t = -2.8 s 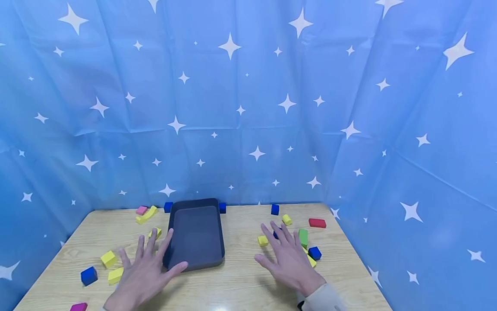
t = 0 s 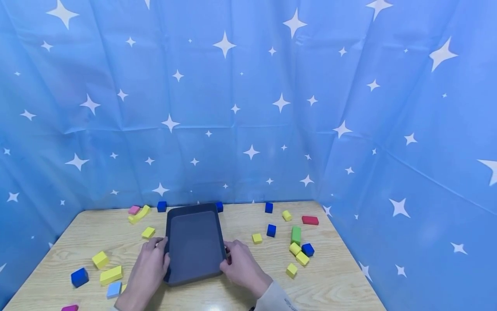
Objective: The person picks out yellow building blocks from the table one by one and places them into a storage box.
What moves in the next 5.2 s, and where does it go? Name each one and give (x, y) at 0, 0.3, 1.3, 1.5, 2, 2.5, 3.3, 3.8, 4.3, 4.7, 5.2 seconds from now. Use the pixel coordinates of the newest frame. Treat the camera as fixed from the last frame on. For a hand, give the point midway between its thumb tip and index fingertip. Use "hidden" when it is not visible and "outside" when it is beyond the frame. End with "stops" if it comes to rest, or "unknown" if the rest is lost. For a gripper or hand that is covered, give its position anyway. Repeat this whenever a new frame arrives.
dark gray tray: (194, 244) (196, 247) (209, 253) (213, 256) (220, 260) (223, 265) stops
left hand: (172, 247) (174, 248) (187, 253) (191, 256) (200, 261) (203, 266) (202, 258) stops
right hand: (228, 253) (230, 256) (245, 259) (247, 261) (253, 267) (257, 275) (255, 274) (260, 260) (270, 241) (276, 226) (281, 214)

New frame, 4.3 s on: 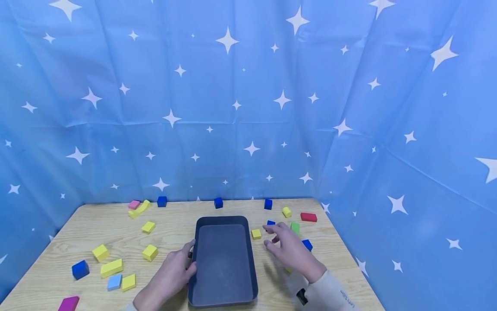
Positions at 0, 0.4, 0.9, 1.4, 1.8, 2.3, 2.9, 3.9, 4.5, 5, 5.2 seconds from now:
yellow cylinder block: (287, 212) (287, 212) (287, 212) (287, 212) (283, 209) (283, 211) (282, 209) (247, 239) (238, 260) (238, 263) (245, 259)
right hand: (269, 236) (276, 222) (280, 211) (284, 208) (286, 213) (288, 215) (284, 213) (249, 242) (237, 264) (239, 263) (241, 258)

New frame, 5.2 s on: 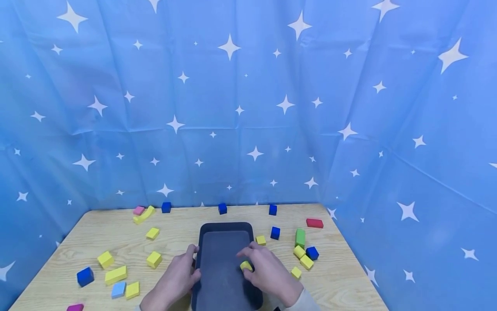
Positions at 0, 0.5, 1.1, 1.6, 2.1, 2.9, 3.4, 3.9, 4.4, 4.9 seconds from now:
right hand: (245, 265) (254, 256) (263, 245) (265, 242) (265, 239) (261, 243) (262, 245) (263, 245) (264, 245) (264, 241)

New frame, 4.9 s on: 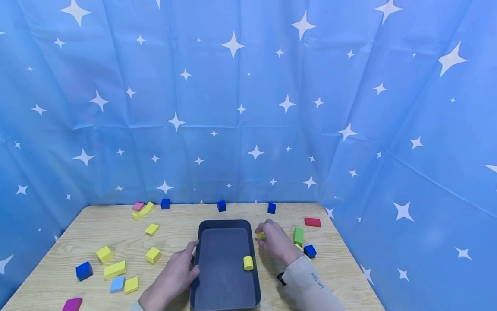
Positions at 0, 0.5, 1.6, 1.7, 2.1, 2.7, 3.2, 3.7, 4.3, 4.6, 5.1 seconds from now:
small yellow square block: (261, 235) (258, 231) (234, 231) (231, 232) (220, 236) (212, 236) (211, 242) stops
right hand: (263, 239) (261, 233) (235, 235) (232, 236) (222, 240) (214, 238) (215, 237) (222, 238) (239, 240) (252, 240) (286, 241)

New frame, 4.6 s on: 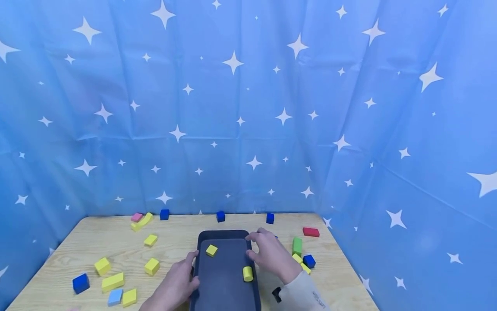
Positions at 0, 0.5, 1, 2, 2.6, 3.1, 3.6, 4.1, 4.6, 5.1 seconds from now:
yellow cylinder block: (297, 258) hidden hidden (294, 258) (292, 258) (291, 260) (286, 257) (283, 253) (277, 251) (270, 249)
right hand: (251, 249) (285, 250) (294, 252) (297, 257) (293, 261) (291, 262) (288, 258) (284, 253) (279, 252) (271, 251)

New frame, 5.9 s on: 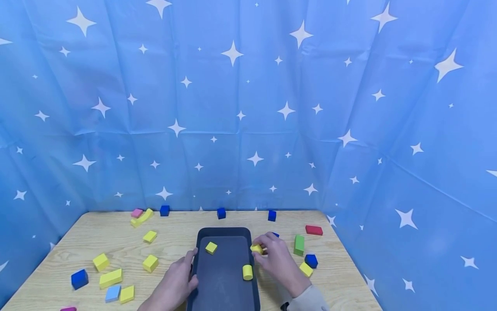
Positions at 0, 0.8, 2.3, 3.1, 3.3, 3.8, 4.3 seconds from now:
yellow cylinder block: (256, 249) (243, 238) (222, 242) (225, 238) stops
right hand: (259, 251) (244, 240) (225, 240) (231, 241) (234, 243) (245, 253) (263, 255)

